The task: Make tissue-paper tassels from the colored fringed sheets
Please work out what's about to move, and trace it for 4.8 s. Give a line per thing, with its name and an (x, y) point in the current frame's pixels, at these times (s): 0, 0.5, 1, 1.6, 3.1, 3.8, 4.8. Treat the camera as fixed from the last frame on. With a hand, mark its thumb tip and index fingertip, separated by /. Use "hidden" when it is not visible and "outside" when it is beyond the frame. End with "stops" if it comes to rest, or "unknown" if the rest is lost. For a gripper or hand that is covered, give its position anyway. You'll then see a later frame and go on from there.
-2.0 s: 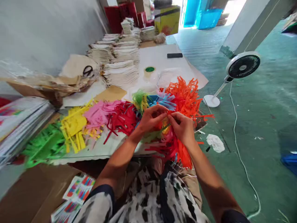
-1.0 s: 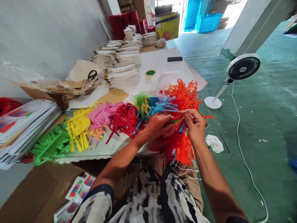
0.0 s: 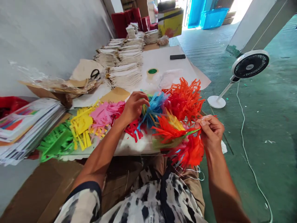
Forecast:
multicolored tassel bunch on white string: (183, 138) (182, 144) (180, 143) (181, 142) (180, 144) (179, 145) (181, 148)
blue paper tassel: (153, 108) (156, 109) (172, 111) (179, 120) (181, 120) (179, 120) (182, 116)
left hand: (144, 105)/(150, 108) (152, 112)/(153, 111) (180, 109)/(176, 107) (188, 118)/(185, 115) (182, 116)/(179, 115) (181, 117)/(176, 116) (179, 116)/(178, 117)
right hand: (200, 122)/(200, 124) (200, 128)/(198, 129) (190, 115)/(190, 118) (187, 116)/(185, 116) (183, 117)/(181, 118) (183, 118)/(182, 119) (182, 120)/(181, 124)

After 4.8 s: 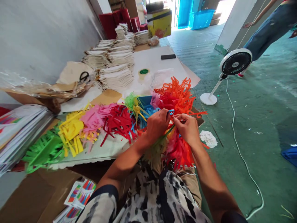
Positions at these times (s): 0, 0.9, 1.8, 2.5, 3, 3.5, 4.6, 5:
blue paper tassel: (170, 114) (169, 119) (171, 120) (171, 128) (163, 130) (165, 125) (169, 125) (169, 125)
red paper tassel: hidden hidden hidden (169, 103) (169, 104) (171, 113) (171, 117) (171, 117)
left hand: (170, 114)/(170, 116) (176, 113)/(174, 110) (173, 109)/(170, 113) (171, 133)/(162, 138) (168, 117)/(166, 119) (178, 107)/(177, 111) (179, 117)/(176, 116) (178, 116)/(174, 114)
right hand: (173, 118)/(172, 122) (173, 118)/(173, 121) (173, 118)/(174, 120) (184, 115)/(185, 118) (179, 114)/(180, 116) (183, 113)/(183, 114) (180, 114)/(179, 115) (180, 113)/(179, 115)

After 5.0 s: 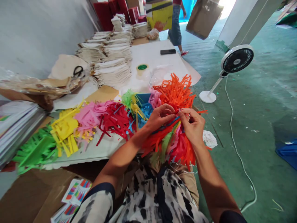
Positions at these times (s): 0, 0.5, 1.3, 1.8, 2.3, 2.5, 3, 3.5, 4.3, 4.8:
blue paper tassel: (168, 125) (168, 124) (161, 131) (161, 131) (165, 129) (166, 128) (162, 128) (164, 127) (165, 122) (153, 126)
red paper tassel: (171, 117) (171, 116) (170, 117) (170, 119) (169, 120) (169, 121) (165, 121) (167, 118) (165, 117) (163, 116)
left hand: (178, 116)/(173, 113) (177, 114)/(173, 113) (172, 109)/(170, 113) (175, 112)/(172, 112) (173, 112)/(172, 113) (175, 113)/(174, 114) (170, 117)/(166, 124) (171, 114)/(168, 121) (169, 108)/(167, 111) (155, 111)/(157, 114)
right hand: (180, 112)/(179, 114) (179, 111)/(178, 114) (174, 117)/(175, 121) (174, 117)/(175, 121) (174, 117)/(175, 118) (173, 117)/(173, 116) (180, 110)/(178, 114) (172, 116)/(172, 116) (170, 114)/(169, 114) (175, 111)/(174, 115)

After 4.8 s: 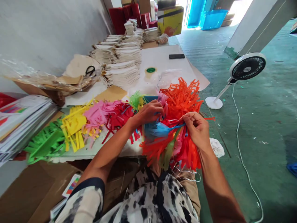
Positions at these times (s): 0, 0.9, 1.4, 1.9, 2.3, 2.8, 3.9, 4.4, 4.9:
multicolored tassel bunch on white string: (174, 144) (172, 124) (171, 135) (176, 147) (179, 151) (175, 145) stops
blue paper tassel: (160, 129) (163, 113) (158, 132) (169, 141) (172, 151) (164, 140) (164, 142) stops
red paper tassel: (172, 121) (170, 105) (171, 117) (165, 152) (159, 143) hidden hidden hidden hidden
pink paper tassel: (162, 100) (162, 100) (162, 100) (162, 100) (162, 104) (172, 115) (171, 121) stops
left hand: (162, 114)/(164, 117) (180, 93)/(172, 103) (181, 102)/(174, 111) (173, 134)/(177, 133) (161, 115)/(162, 118) (178, 110)/(174, 99) (181, 116)/(176, 115) (175, 113)/(172, 113) (179, 117)/(175, 112)
right hand: (184, 116)/(181, 119) (175, 102)/(174, 101) (178, 112)/(176, 118) (189, 118)/(184, 124) (183, 117)/(177, 119) (182, 111)/(179, 106) (178, 113)/(175, 111) (177, 113)/(175, 112) (179, 113)/(175, 114)

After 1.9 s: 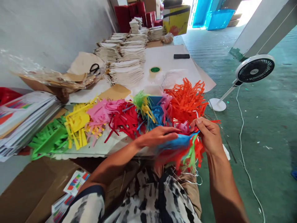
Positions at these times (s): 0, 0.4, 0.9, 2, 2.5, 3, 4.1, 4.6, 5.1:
multicolored tassel bunch on white string: (181, 150) (184, 154) (180, 147) (179, 147) (178, 147) (179, 148) (175, 150) (175, 152) (178, 150)
blue paper tassel: (174, 144) (177, 154) (169, 142) (169, 144) (167, 145) (167, 146) (166, 142) (165, 145) (167, 146)
red paper tassel: (169, 155) (163, 145) hidden hidden hidden hidden hidden hidden hidden
pink paper tassel: (166, 105) (167, 105) (178, 117) (177, 123) (176, 121) (178, 123) (177, 123) (175, 125) (177, 125)
left hand: (179, 137)/(182, 135) (165, 116)/(166, 119) (184, 112)/(180, 100) (187, 118)/(182, 116) (180, 114)/(177, 114) (185, 119)/(181, 114) (181, 118)/(175, 116) (181, 117)/(176, 116) (185, 111)/(185, 108)
right hand: (196, 120)/(190, 126) (189, 119)/(182, 121) (189, 113)/(185, 108) (185, 115)/(181, 113) (183, 115)/(180, 113) (185, 115)/(181, 115) (187, 117)/(184, 120) (182, 118)/(180, 120) (184, 118)/(183, 110)

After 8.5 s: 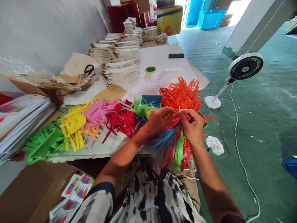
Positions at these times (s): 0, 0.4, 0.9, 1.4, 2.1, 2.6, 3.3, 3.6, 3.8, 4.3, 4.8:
blue paper tassel: (163, 141) (163, 141) (163, 141) (163, 142) (161, 143) (161, 146) stops
pink paper tassel: (173, 124) (172, 124) (172, 125) (170, 126) (167, 128) (165, 129) (164, 129) (164, 130) (165, 130) (166, 130) (171, 128)
yellow paper tassel: (165, 115) (164, 115) (165, 116) (166, 116) (164, 121) (161, 120) (163, 120) (164, 120) (164, 120) (166, 121) (168, 119)
left hand: (175, 117)/(174, 115) (175, 118)/(174, 116) (174, 119)/(173, 118) (174, 116)/(172, 117) (172, 118)/(169, 117) (169, 112)/(167, 113) (172, 115)/(168, 116) (171, 112)/(169, 113) (173, 112)/(169, 114) (173, 113)/(172, 113) (178, 109)/(174, 110)
right hand: (179, 112)/(179, 113) (178, 113)/(177, 114) (177, 112)/(176, 113) (176, 113)/(175, 114) (174, 113)/(176, 116) (170, 117)/(170, 119) (172, 116)/(173, 119) (172, 117)/(173, 119) (172, 117)/(172, 119) (175, 116)/(175, 118) (174, 115)/(174, 116)

